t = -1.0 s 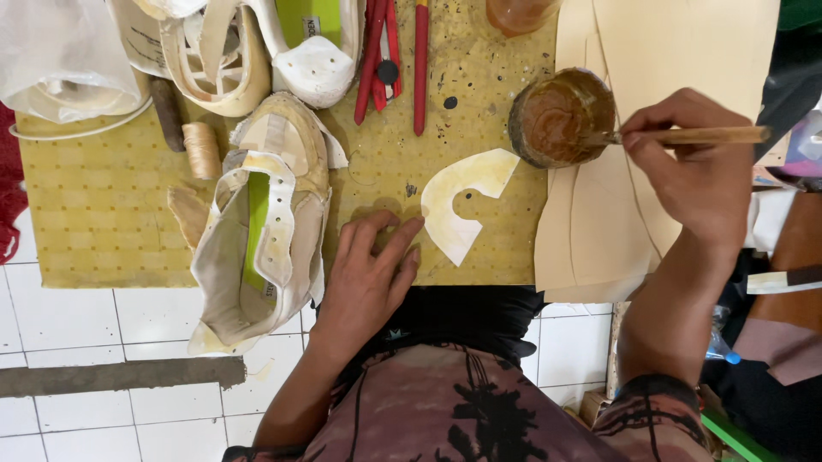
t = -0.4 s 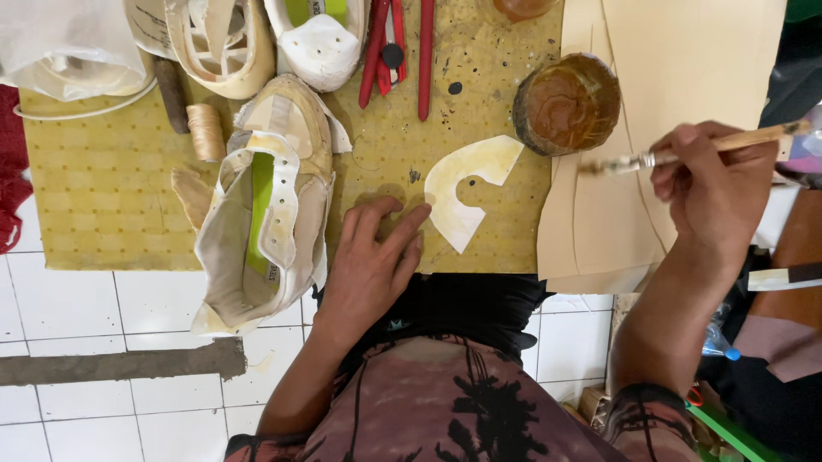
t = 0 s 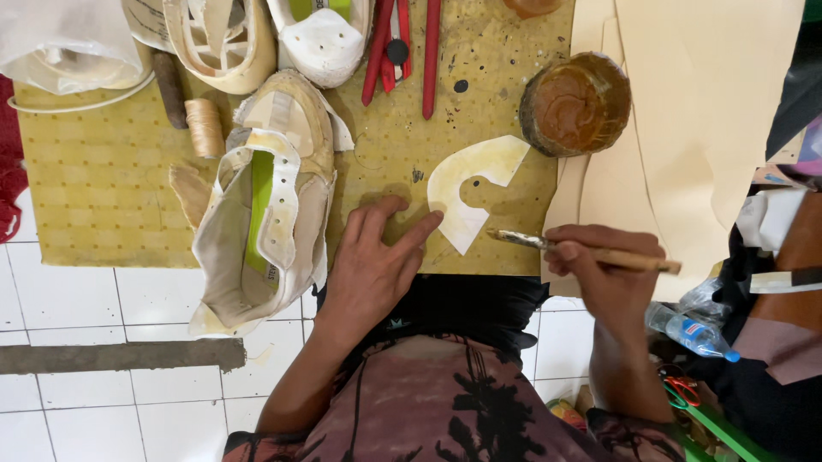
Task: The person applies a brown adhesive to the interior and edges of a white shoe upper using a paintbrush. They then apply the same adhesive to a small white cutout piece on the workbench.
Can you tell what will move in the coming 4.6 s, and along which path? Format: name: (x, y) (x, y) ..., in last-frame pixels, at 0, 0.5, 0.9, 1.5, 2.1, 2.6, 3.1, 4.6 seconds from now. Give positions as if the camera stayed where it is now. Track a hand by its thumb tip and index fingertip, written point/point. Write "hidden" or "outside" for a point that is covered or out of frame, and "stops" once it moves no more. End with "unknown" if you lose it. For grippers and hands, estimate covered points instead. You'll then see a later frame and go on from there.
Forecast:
wooden-handled paintbrush: (584, 252) (547, 266) (532, 289) (537, 281) (532, 263) (560, 259) (542, 262) (542, 253)
left hand: (414, 238)/(438, 215) (416, 236)/(438, 215) (432, 235)/(438, 216) stops
right hand: (552, 243)/(552, 233) (519, 255)/(517, 248) (502, 281)/(501, 277) (503, 267)/(504, 267) (505, 252)/(501, 249) (529, 248)/(525, 247) (511, 250)/(508, 249) (515, 240)/(508, 238)

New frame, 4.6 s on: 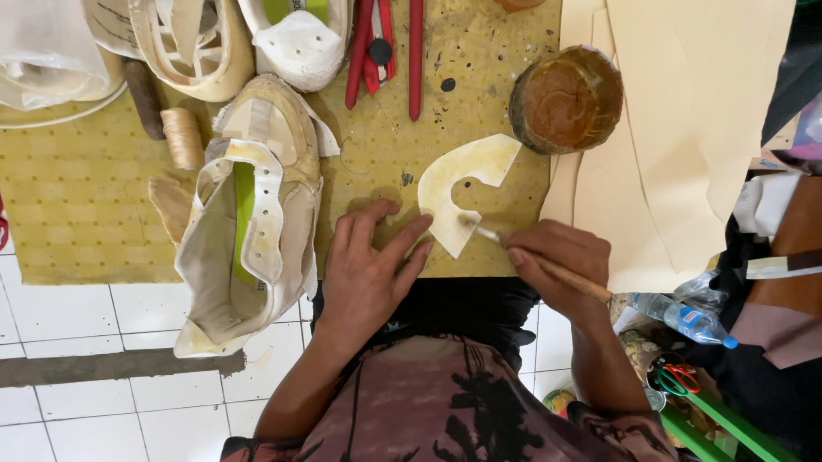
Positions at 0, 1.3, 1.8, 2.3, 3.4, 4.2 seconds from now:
wooden-handled paintbrush: (536, 258) (668, 135) (686, 190) (505, 204) (590, 199) (700, 177)
left hand: (425, 242)/(428, 222) (424, 235)/(426, 219) (424, 239)/(425, 238) stops
right hand: (508, 246)/(502, 243) (629, 118)/(629, 118) (677, 162)/(658, 185) (475, 206)/(473, 191) (557, 177)/(557, 179) (705, 144)/(684, 178)

